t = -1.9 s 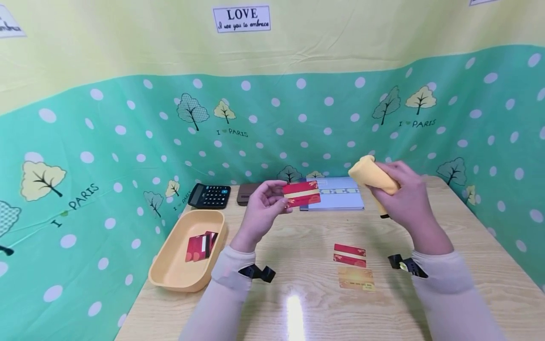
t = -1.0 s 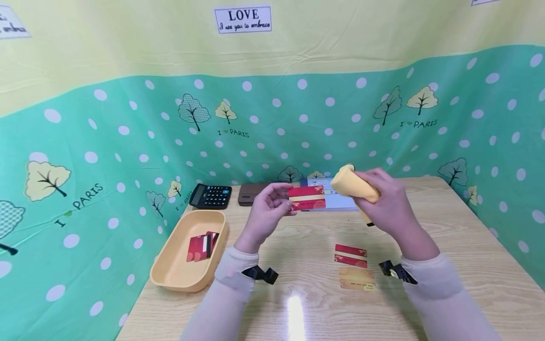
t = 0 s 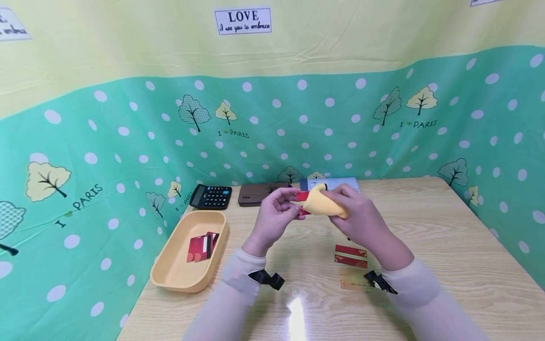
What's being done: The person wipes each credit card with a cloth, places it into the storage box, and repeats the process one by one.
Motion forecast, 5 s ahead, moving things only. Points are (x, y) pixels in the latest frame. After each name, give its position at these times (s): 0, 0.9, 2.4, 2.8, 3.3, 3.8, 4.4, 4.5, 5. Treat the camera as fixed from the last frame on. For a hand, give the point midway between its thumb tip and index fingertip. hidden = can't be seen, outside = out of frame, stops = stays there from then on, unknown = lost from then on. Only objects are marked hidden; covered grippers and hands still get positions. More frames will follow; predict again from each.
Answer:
yellow cloth: (323, 203) (327, 198) (359, 182) (352, 185) (332, 196) stops
left hand: (297, 201) (298, 201) (284, 193) (286, 192) (297, 199) (300, 201) stops
right hand: (324, 205) (329, 201) (361, 183) (354, 186) (335, 197) (331, 200) stops

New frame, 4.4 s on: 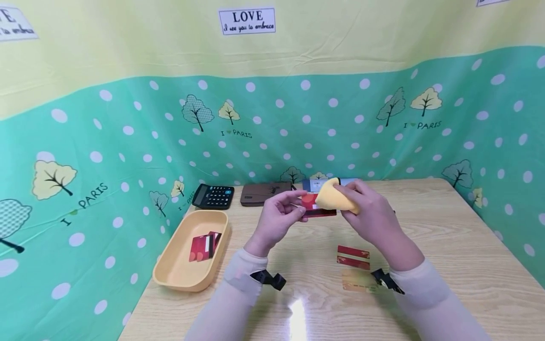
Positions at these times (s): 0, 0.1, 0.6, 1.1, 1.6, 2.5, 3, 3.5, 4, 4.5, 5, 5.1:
red credit card with gold stripe: (314, 206) (313, 206) (313, 206) (311, 199) (307, 191) (250, 197) (211, 215) (191, 225) (197, 230) (203, 233) stops
yellow cloth: (334, 197) (333, 198) (333, 198) (339, 195) (374, 178) (406, 171) (409, 172) (406, 173) (404, 174) stops
left hand: (303, 202) (305, 203) (305, 203) (295, 196) (291, 195) (234, 202) (193, 221) (174, 231) (179, 234) (184, 235) (189, 237) (190, 238)
right hand: (336, 199) (335, 200) (334, 200) (342, 197) (377, 178) (406, 170) (409, 171) (407, 173) (405, 173) stops

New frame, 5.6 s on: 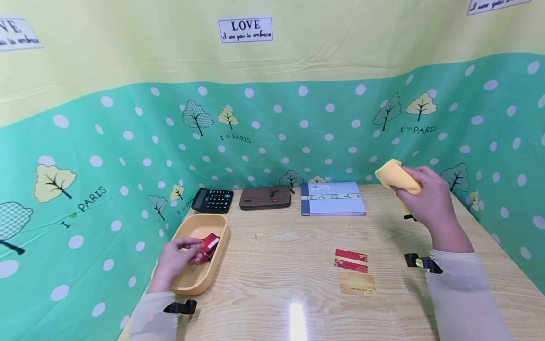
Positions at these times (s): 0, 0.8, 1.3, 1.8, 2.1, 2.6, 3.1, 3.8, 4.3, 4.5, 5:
red credit card with gold stripe: (351, 260) (351, 260) (351, 260) (351, 260) (351, 260) (351, 260) (351, 260) (353, 260) (350, 257) (349, 256) (342, 249)
yellow cloth: (396, 177) (404, 176) (411, 174) (418, 174) (420, 173) stops
left hand: (195, 246) (198, 232) (223, 224) (261, 222) (284, 227) (320, 241) (337, 254) (340, 259) (336, 258) (334, 257) (327, 244)
right hand: (397, 177) (404, 175) (411, 173) (419, 172) stops

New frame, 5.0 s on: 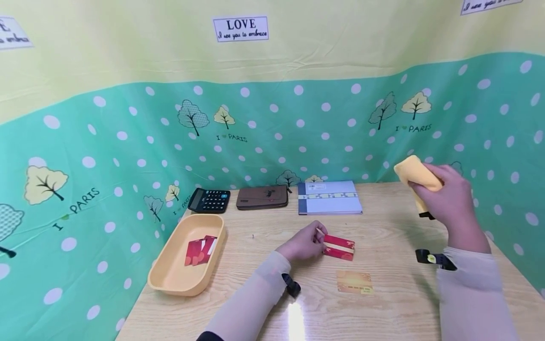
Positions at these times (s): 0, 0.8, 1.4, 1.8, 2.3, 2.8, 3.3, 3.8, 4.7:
red credit card with gold stripe: (338, 247) (305, 210) (295, 204) (297, 205) (300, 206) (302, 208) (309, 211) (302, 210) (307, 210)
yellow cloth: (416, 174) (400, 173) (382, 176) (373, 179) (361, 184) (346, 190) (327, 202) (320, 209) (324, 203)
left hand: (324, 243) (287, 207) (277, 201) (280, 202) (283, 203) (286, 204) (295, 208) stops
right hand: (417, 173) (399, 174) (381, 176) (372, 179) (361, 184) (346, 191) (328, 203) (321, 211) (326, 205)

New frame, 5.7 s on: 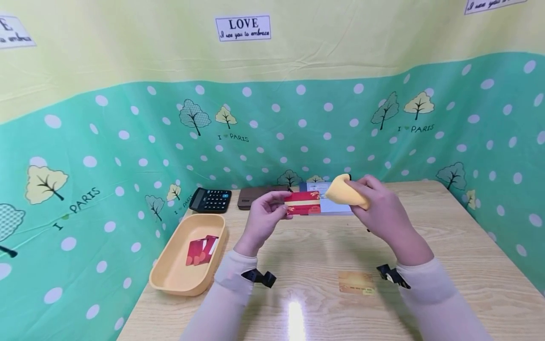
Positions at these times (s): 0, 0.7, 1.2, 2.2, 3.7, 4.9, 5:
yellow cloth: (346, 192) (351, 189) (350, 189) (331, 200) (328, 204) stops
left hand: (286, 202) (281, 196) (284, 197) (291, 201) (298, 206) (295, 203) (294, 202)
right hand: (348, 194) (354, 190) (353, 189) (333, 200) (330, 206) stops

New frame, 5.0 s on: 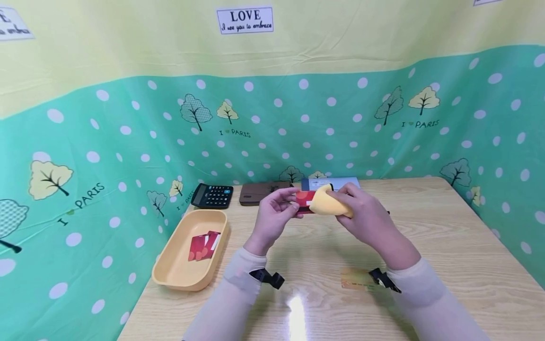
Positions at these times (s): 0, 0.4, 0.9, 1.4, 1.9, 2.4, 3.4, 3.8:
red credit card with gold stripe: (306, 202) (309, 199) (301, 193) (278, 191) (250, 197) (218, 210) (199, 234) (204, 239)
yellow cloth: (328, 203) (345, 192) (366, 182) (372, 179) (376, 178) stops
left hand: (296, 199) (293, 199) (285, 196) (264, 197) (236, 204) (201, 216) (183, 237) (188, 238)
right hand: (332, 204) (348, 194) (369, 182) (375, 180) (379, 179) stops

